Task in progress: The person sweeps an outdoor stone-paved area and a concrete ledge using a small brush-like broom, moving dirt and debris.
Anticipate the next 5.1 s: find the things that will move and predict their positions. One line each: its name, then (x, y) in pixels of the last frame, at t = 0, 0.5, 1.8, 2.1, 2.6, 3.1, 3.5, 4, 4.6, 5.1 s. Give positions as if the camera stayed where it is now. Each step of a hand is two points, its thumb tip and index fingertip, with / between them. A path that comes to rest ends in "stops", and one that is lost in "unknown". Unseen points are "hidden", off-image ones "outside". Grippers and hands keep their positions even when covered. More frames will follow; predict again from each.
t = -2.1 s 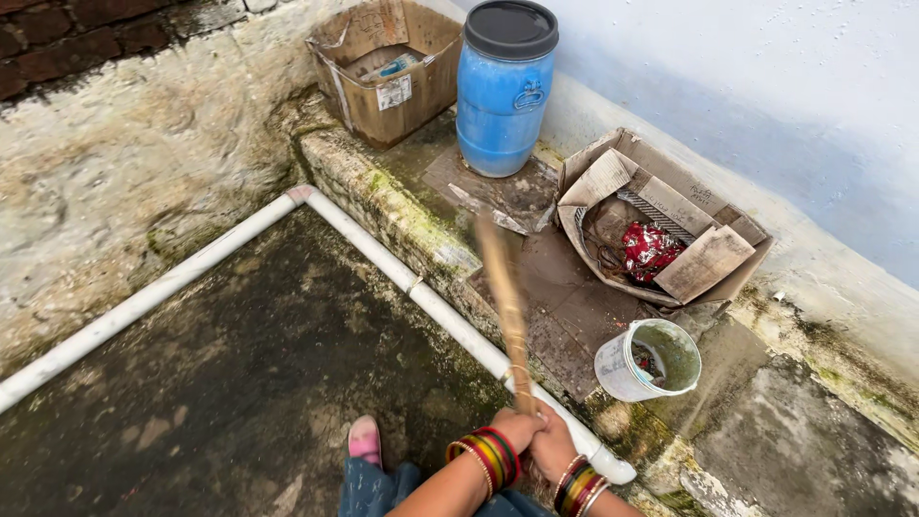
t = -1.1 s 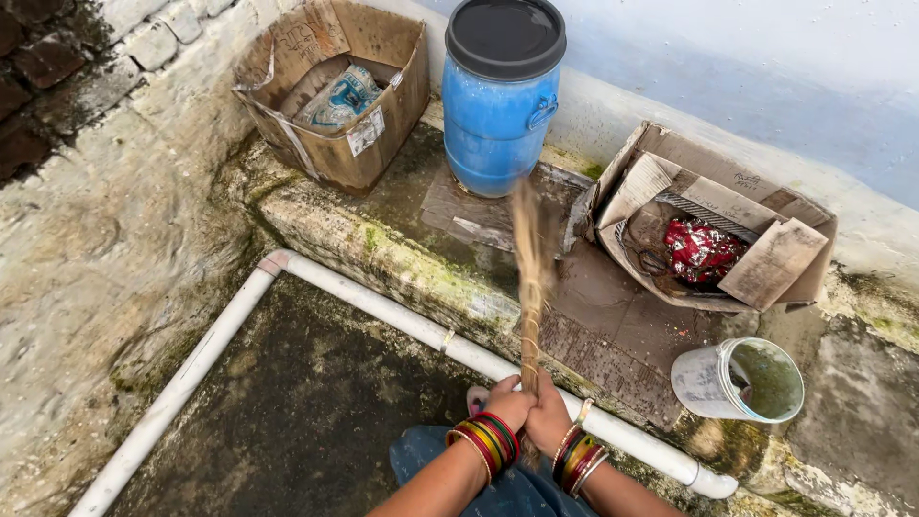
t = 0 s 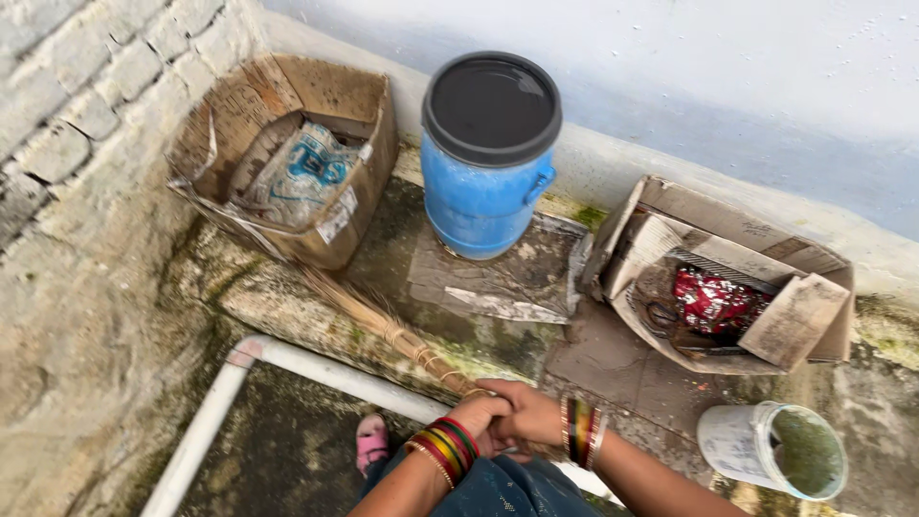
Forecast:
straw hand broom: (409, 346) (370, 329) (435, 373) (570, 395) (579, 425) (553, 476) (527, 433) (363, 347) (226, 319) (225, 431)
left hand: (509, 410)/(517, 412) (433, 363)/(432, 369) (410, 351)/(408, 354) (453, 370)/(445, 371) (489, 380)/(488, 376) (478, 389)/(475, 386) (412, 372)/(418, 370) (309, 347)/(289, 311) (221, 327)/(199, 288) (262, 333)/(247, 292)
right hand: (496, 431)/(473, 385) (426, 420)/(417, 388) (548, 472)/(515, 434) outside/(638, 503) outside outside outside/(567, 513) (425, 459)/(416, 414) (296, 390)/(290, 361) (356, 466)/(342, 432)

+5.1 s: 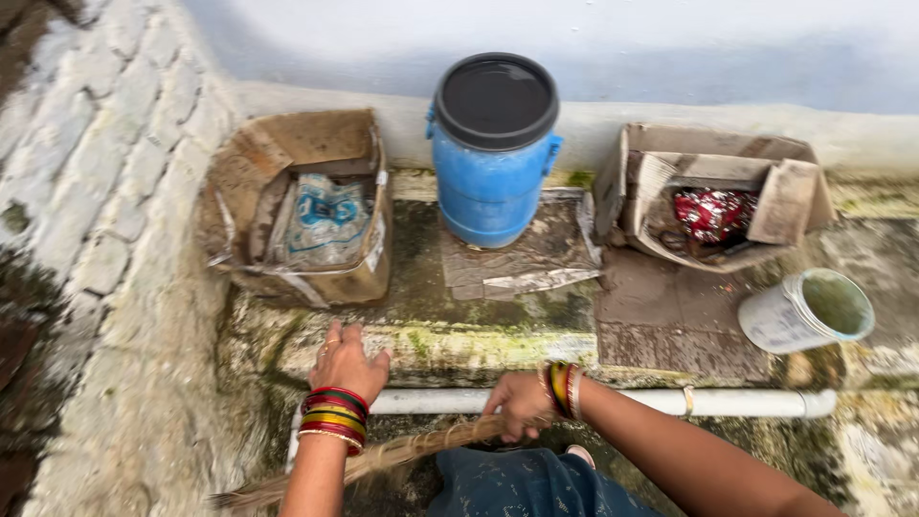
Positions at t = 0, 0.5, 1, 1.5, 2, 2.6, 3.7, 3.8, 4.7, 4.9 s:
straw hand broom: (385, 454) (605, 364) (712, 388) (733, 397) (891, 389) outside outside outside outside outside
left hand: (387, 353)/(354, 324) (512, 327)/(483, 293) (644, 333)/(614, 295) (707, 334)/(679, 297) (804, 311)/(786, 275) (918, 340)/(902, 306) outside outside outside outside
right hand: (517, 436)/(483, 418) (763, 458)/(709, 411) (809, 465)/(768, 440) (903, 512)/(834, 462) outside outside outside outside outside outside

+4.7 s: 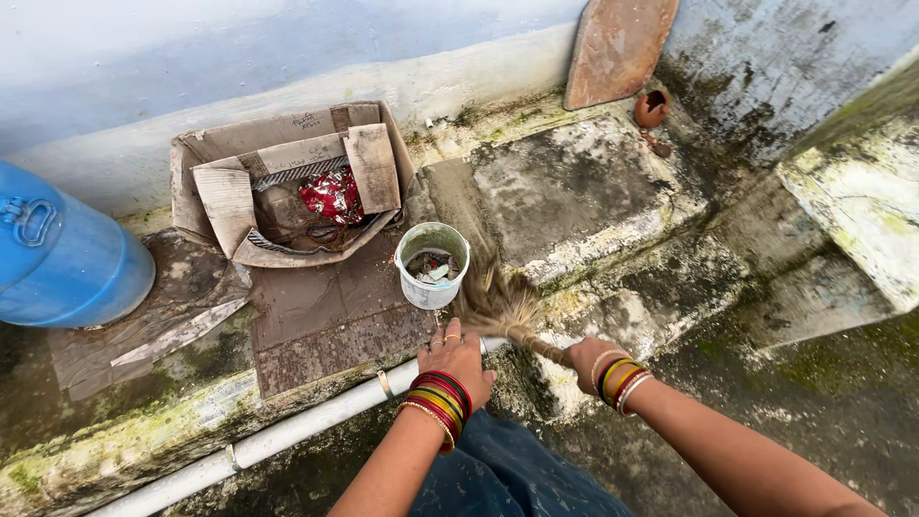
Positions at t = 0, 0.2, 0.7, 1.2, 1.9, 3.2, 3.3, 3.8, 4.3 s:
straw hand broom: (520, 333) (526, 378) (525, 358) (659, 223) (578, 348) (487, 391) (474, 370) (356, 510) (314, 435)
left hand: (490, 376)/(467, 336) (497, 384)/(476, 343) (522, 343)/(493, 303) (517, 258)/(480, 239) (529, 281)/(493, 263) (470, 350)/(432, 335) (448, 365)/(409, 348) (334, 459)/(290, 453) outside
right hand: (585, 371)/(575, 363) (611, 390)/(583, 385) (591, 355)/(568, 356) (768, 246)/(756, 242) (681, 348)/(658, 335) (608, 389)/(577, 377) (612, 393)/(571, 370) (473, 480)/(436, 455) (412, 439)/(395, 427)

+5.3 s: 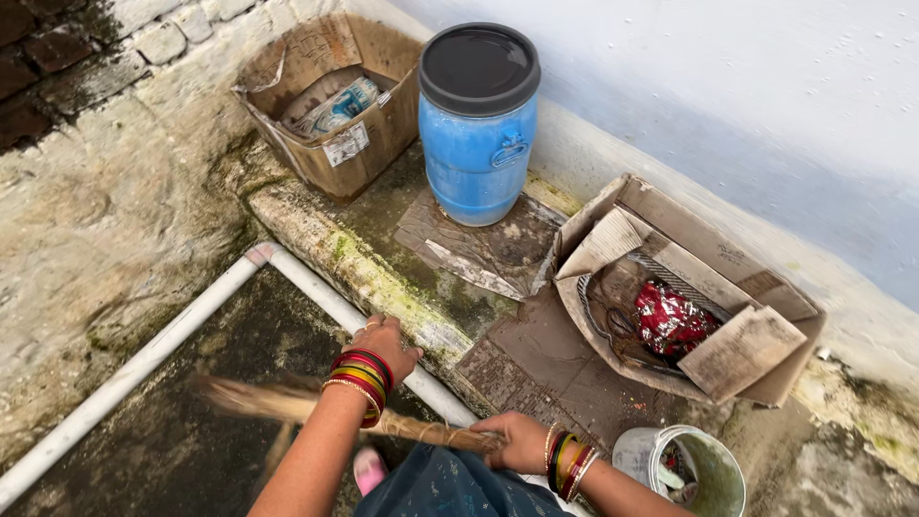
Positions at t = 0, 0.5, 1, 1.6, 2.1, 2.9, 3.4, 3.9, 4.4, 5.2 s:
straw hand broom: (376, 418) (446, 346) (421, 357) outside outside outside outside outside outside outside
left hand: (418, 352)/(392, 328) (413, 332)/(387, 301) (392, 348)/(373, 314) (325, 511)/(319, 468) outside outside outside outside outside outside
right hand: (485, 468)/(464, 438) (496, 407)/(490, 376) (490, 441)/(491, 403) outside outside outside outside outside outside outside

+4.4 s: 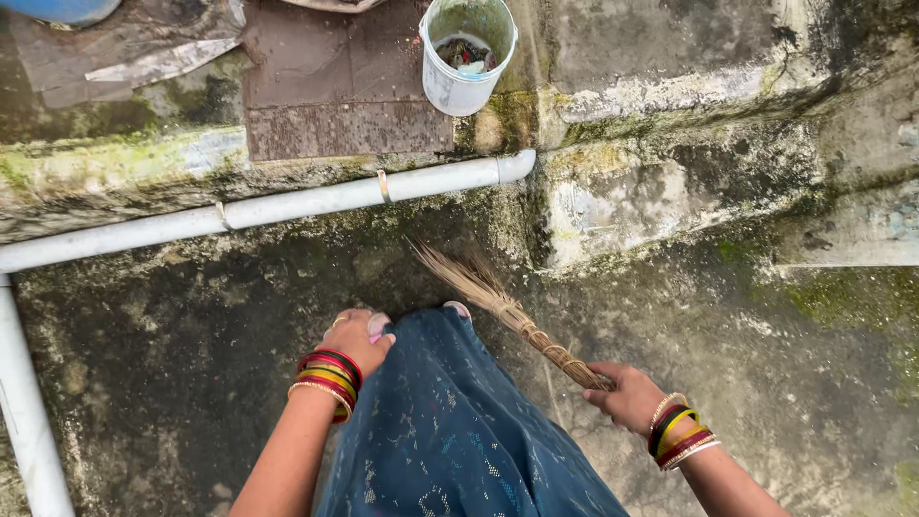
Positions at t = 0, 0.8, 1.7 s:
straw hand broom: (517, 319) (541, 310) (513, 316)
left hand: (389, 337)/(373, 313) (500, 358)/(484, 349) (531, 386)/(526, 377)
right hand: (585, 393)/(582, 370) (568, 401)/(578, 379) (525, 392)/(534, 377)

